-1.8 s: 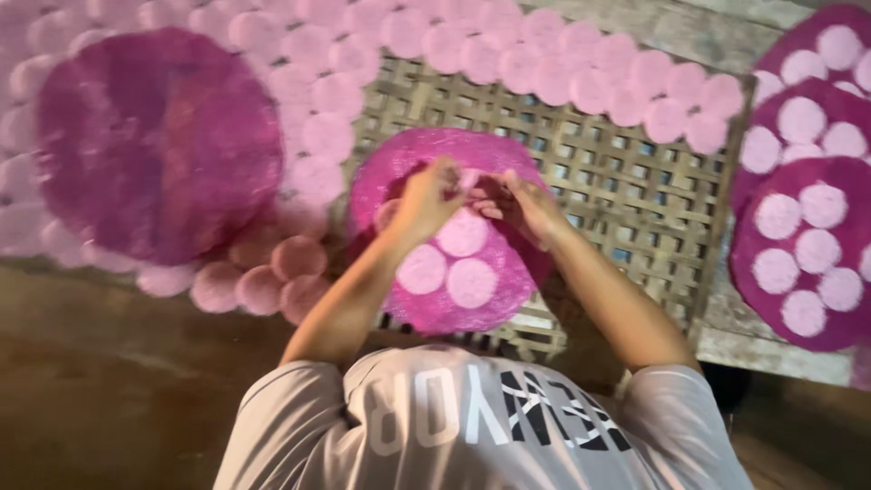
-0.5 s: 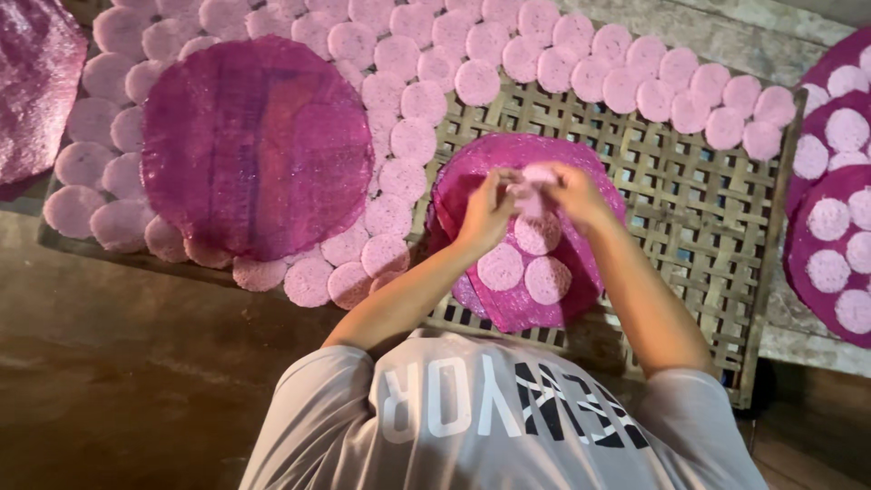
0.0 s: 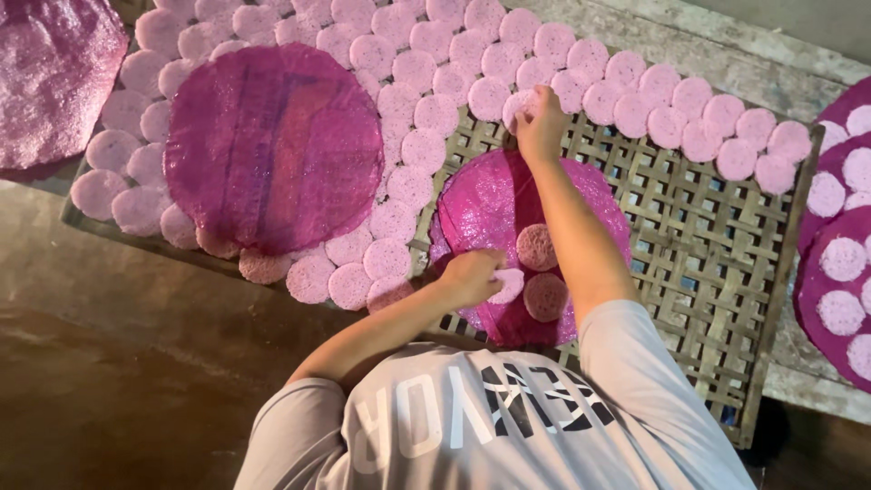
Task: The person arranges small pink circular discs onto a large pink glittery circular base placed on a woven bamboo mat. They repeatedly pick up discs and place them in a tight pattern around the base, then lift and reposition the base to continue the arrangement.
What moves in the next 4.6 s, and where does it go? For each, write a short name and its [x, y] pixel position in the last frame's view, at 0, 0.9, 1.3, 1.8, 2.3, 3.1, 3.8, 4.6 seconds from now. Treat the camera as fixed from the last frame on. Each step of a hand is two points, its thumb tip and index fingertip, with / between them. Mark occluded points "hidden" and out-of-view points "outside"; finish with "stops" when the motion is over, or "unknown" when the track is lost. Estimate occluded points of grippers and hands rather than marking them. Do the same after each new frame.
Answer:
small pink disc: [505, 284] [550, 132] [557, 134] stops
small pink disc: [539, 246] [539, 246] [532, 258] [593, 159] [593, 145] stops
small pink disc: [546, 297] [546, 297] [546, 297] [546, 297] [539, 310] [605, 166] [621, 162] [621, 162]
round magenta glittery sheet: [531, 245] [531, 245] [531, 245] [531, 245] [531, 245] [515, 264] [213, 122] [245, 129]
left hand: [500, 286]/[500, 266] [521, 265]/[520, 232] [529, 252]/[526, 238] [545, 284]/[554, 257] [537, 306]/[538, 289] [461, 219]/[449, 181] [120, 137]/[96, 143] [459, 183]/[454, 171]
right hand: [519, 113]/[535, 88] [552, 137]/[555, 125] [551, 161]/[571, 158] [595, 159]/[606, 137] [581, 169]/[600, 152] [599, 168]/[617, 147] [520, 227]/[524, 208] [532, 191]/[534, 192]

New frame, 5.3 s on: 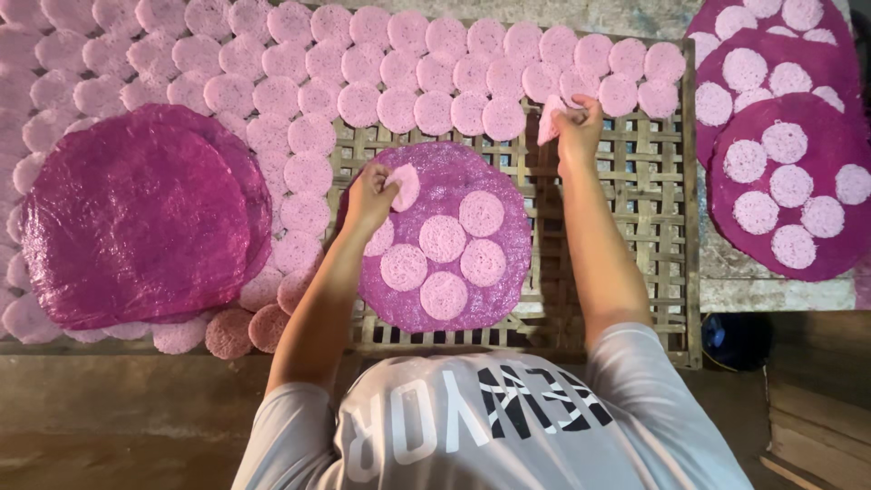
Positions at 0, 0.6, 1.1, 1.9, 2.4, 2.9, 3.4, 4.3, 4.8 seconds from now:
small pink disc: [551, 120] [510, 119] stops
small pink disc: [403, 186] [467, 148] [559, 117] [538, 121] stops
small pink disc: [480, 214] [480, 214] [473, 206] [556, 154] [578, 125] [568, 128] stops
small pink disc: [441, 238] [441, 238] [441, 238] [427, 232] [418, 229] [572, 154] [619, 135] [588, 135] [588, 135]
small pink disc: [483, 263] [483, 263] [483, 263] [483, 263] [483, 263] [483, 263] [471, 253] [635, 124] [557, 172]
round purple glittery sheet: [438, 237] [438, 237] [438, 237] [438, 237] [438, 237] [438, 237] [438, 237] [438, 237] [370, 234]
left hand: [397, 184]/[389, 176] [465, 159]/[465, 148] [465, 205]/[457, 181] [447, 214]/[440, 185] [415, 222]/[409, 210] [469, 239]/[467, 209] [461, 250]/[454, 241] [333, 251]/[314, 237] [310, 245]/[290, 234]
right hand: [551, 117]/[570, 98] [536, 124]/[543, 116] [564, 123]/[568, 104] [562, 152]/[563, 141] [585, 128]/[599, 108] [579, 156]/[583, 143] [603, 148]/[622, 131] [638, 125]/[650, 111] [377, 218]/[370, 202]

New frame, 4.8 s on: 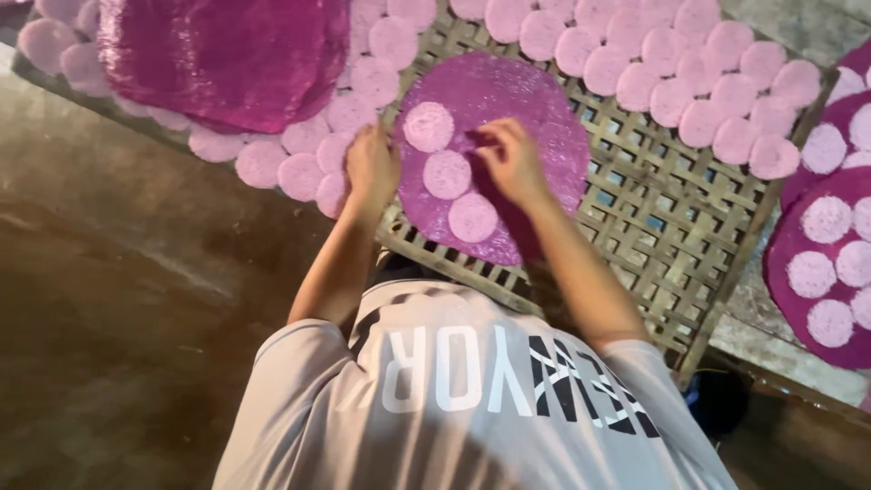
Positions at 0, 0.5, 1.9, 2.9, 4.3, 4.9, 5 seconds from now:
small pink disc: [429, 127] [402, 127] [456, 64] [456, 64] [456, 64] hidden hidden
small pink disc: [446, 174] [446, 174] [239, 48] [474, 112] [470, 109] hidden hidden
small pink disc: [472, 218] [472, 218] [472, 218] [253, 106] [447, 139] hidden hidden
round purple glittery sheet: [490, 157] [451, 167] [219, 28] [219, 28] [273, 73] [282, 82] [202, 82]
left hand: [398, 150]/[384, 130] [389, 164]/[377, 135] [224, 43]/[229, 28] [243, 99]/[228, 77] [349, 159]/[334, 123] [156, 251]/[132, 229] [141, 271]/[116, 250]
right hand: [483, 149]/[484, 130] [415, 139]/[417, 133] [454, 102]/[463, 86] [472, 143]/[461, 121] [370, 81]/[407, 61] outside outside

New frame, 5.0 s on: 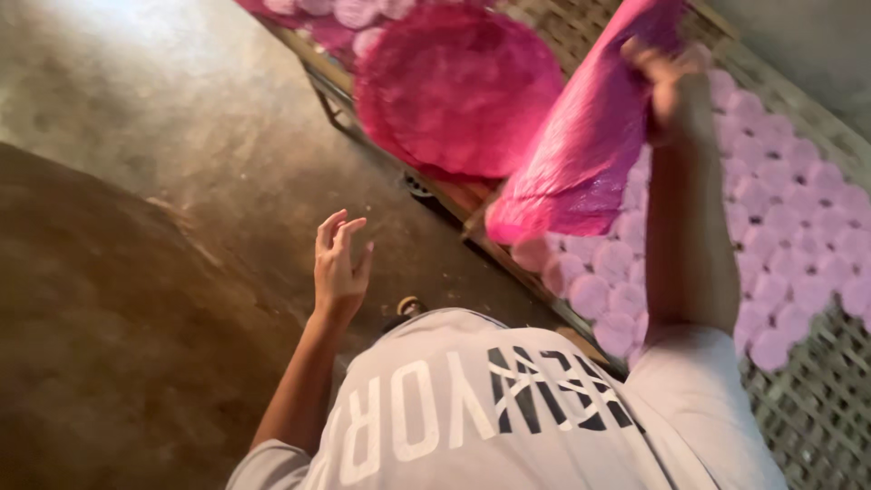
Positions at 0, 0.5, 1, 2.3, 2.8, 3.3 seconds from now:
round purple glittery sheet: [588, 136] [588, 158] [504, 262] stops
purple sheet with pink discs: hidden [476, 90] [484, 78] [435, 39] stops
red-pink sheet with pink discs: hidden outside outside [406, 35] [313, 108] [280, 98]
left hand: [368, 245]/[362, 221] [382, 252]/[378, 226] [403, 84]/[388, 61] outside [199, 32]/[197, 12] [175, 32]/[183, 37]
right hand: [636, 54]/[636, 39] [660, 179]/[675, 162] [571, 86]/[585, 72] [474, 8]/[485, 18] [387, 133]/[399, 138] [360, 139]/[371, 132]

